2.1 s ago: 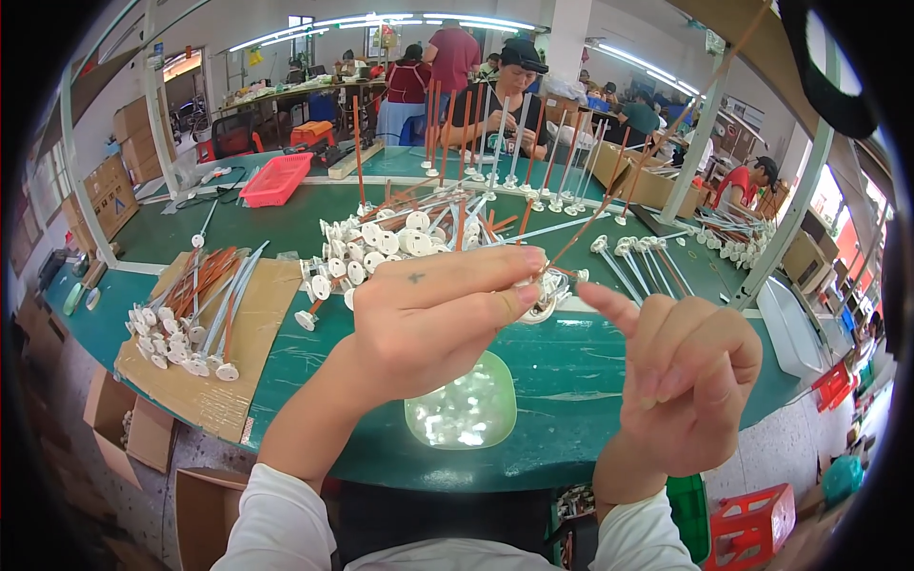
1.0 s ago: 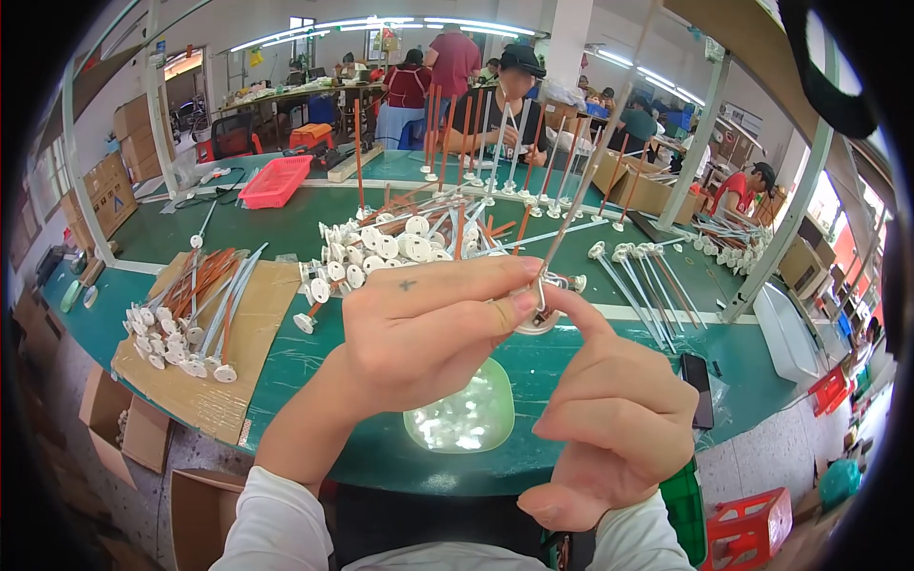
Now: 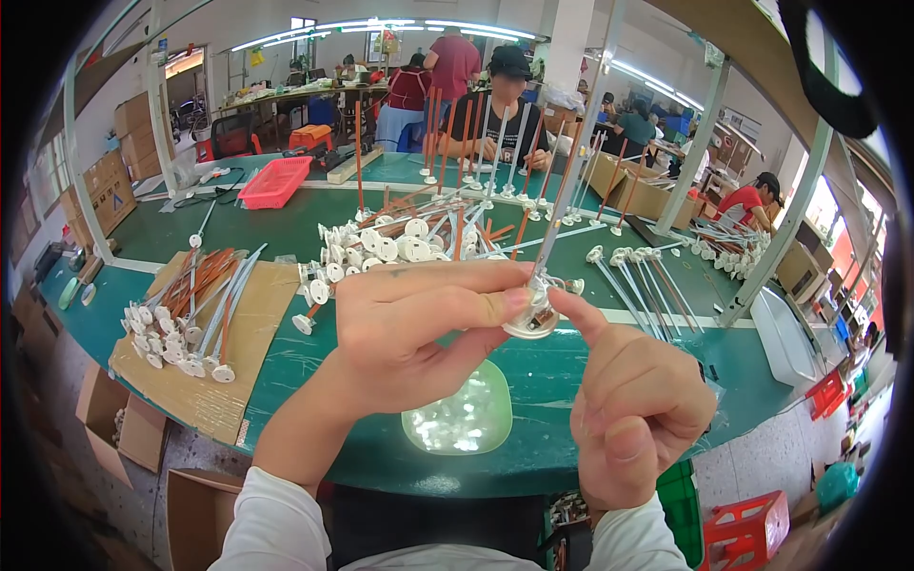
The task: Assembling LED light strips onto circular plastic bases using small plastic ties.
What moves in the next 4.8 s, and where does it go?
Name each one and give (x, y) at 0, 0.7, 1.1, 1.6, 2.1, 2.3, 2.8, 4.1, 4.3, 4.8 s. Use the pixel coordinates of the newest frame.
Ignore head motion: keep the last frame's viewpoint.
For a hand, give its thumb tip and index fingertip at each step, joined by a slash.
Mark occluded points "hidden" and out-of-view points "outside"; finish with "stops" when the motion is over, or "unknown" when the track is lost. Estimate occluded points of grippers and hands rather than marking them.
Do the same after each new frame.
LED strip with round white base: (563, 208) (587, 211) (590, 220) (597, 218) (577, 212) (586, 208) (591, 208) (594, 218) (594, 218) (598, 229)
left hand: (505, 322)/(521, 303) (506, 329)/(524, 314) (507, 329)/(520, 315) (506, 314)/(528, 301) (504, 309)/(516, 299) (512, 311)/(517, 300) (501, 310)/(525, 300) (487, 323)/(508, 309) (485, 330)/(508, 297) (484, 270)/(522, 248)
right hand: (582, 433)/(595, 421) (637, 467)/(608, 424) (650, 510)/(620, 438) (560, 312)/(576, 283) (554, 312)/(568, 292) (554, 311)/(570, 279) (558, 297)/(568, 283) (551, 294)/(555, 274) (550, 294)/(558, 279) (564, 276)/(571, 267)

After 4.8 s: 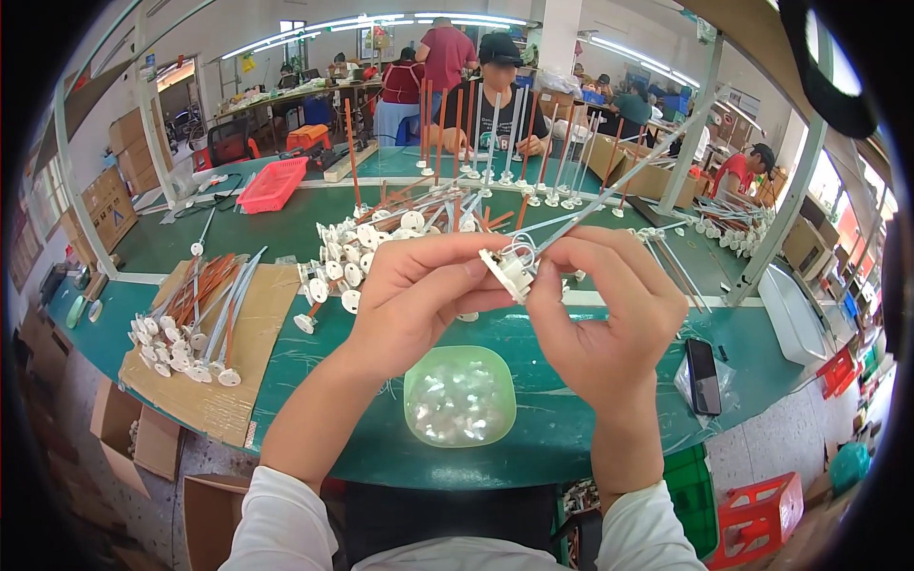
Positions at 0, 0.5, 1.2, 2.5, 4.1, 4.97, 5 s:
LED strip with round white base: (588, 210) (499, 258) (540, 161) (594, 208) (570, 180) stops
left hand: (473, 258)/(512, 234) (476, 246)/(513, 234) (456, 220)/(500, 221) (525, 305)/(501, 231) (499, 294)/(502, 230) (518, 292)/(516, 239) (517, 291)/(514, 238)
right hand: (556, 261)/(562, 251) (538, 274)/(538, 266) (653, 200)/(650, 189) (540, 283)/(550, 263) (546, 284)/(542, 257) (540, 290)/(548, 265) (537, 287)/(545, 260)

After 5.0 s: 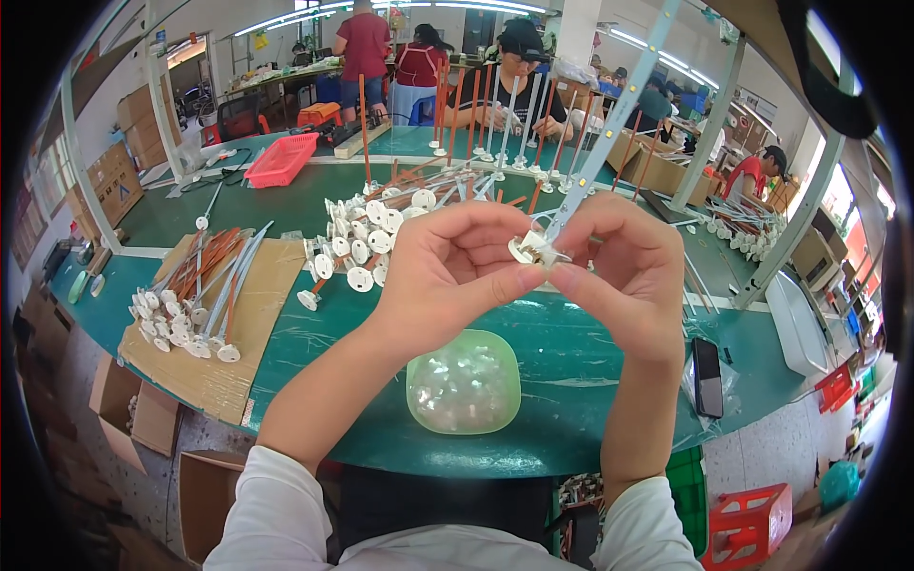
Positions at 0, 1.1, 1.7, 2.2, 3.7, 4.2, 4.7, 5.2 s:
LED strip with round white base: (591, 166) (498, 175) (436, 292) (236, 245) hidden hidden hidden hidden
LED strip with round white base: hidden hidden hidden hidden (462, 239) (499, 309) (448, 312) (452, 330)
left hand: (531, 276)/(530, 221) (484, 245)/(489, 227) (461, 342)/(475, 317) (242, 288)/(219, 287) outside (460, 412)/(456, 422) (461, 381)/(466, 332) (465, 409)/(443, 371)
right hand: (553, 273)/(563, 245) (535, 255)/(544, 233) (486, 351)/(493, 330) (492, 330)/(489, 325) (466, 265)/(470, 241) (498, 338)/(508, 316) (472, 374)/(483, 355) (478, 386)/(478, 374)

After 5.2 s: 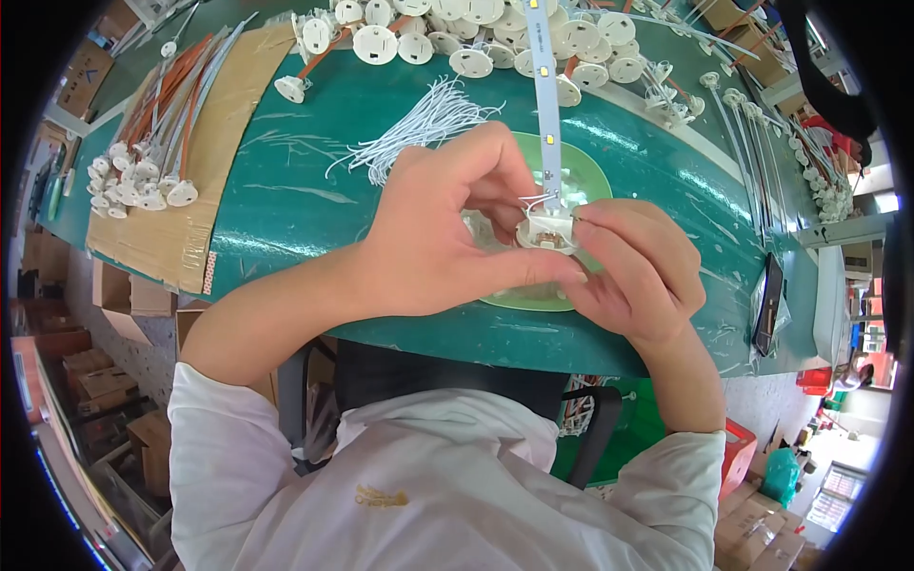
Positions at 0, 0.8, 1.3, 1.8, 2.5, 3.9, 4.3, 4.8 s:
LED strip with round white base: (548, 136) (622, 157) (425, 186) (400, 266) (595, 220) (587, 167) (588, 178) (580, 159)
left hand: (540, 274)/(516, 203) (539, 281)/(565, 216) (521, 291)/(533, 253) (532, 296)/(527, 263) (528, 298)/(599, 165) (537, 249)/(566, 120) (538, 254)/(577, 138) (535, 248)/(559, 117)
right hand: (565, 238)/(584, 225) (576, 266)/(589, 258) (557, 300)/(553, 308) (558, 301)/(547, 306) (581, 245)/(584, 194) (621, 163)/(587, 154) (597, 183)/(584, 175) (706, 130)/(682, 115)

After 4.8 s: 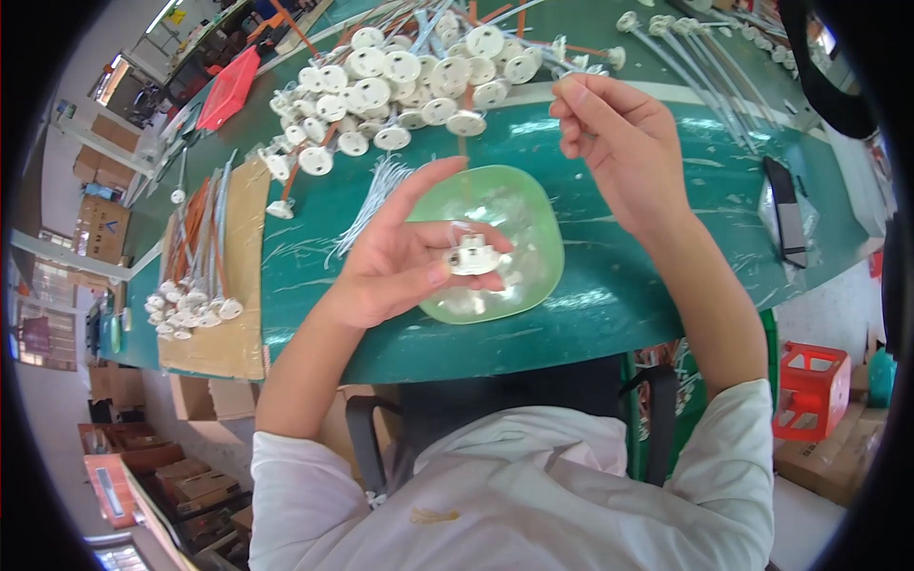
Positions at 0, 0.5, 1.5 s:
LED strip with round white base: (466, 183) (422, 148) (454, 170)
left hand: (448, 269)/(452, 154) (460, 252)/(426, 145) (466, 263)/(452, 186)
right hand: (572, 85)/(549, 86) (622, 85)/(618, 72) (484, 254)/(484, 247)

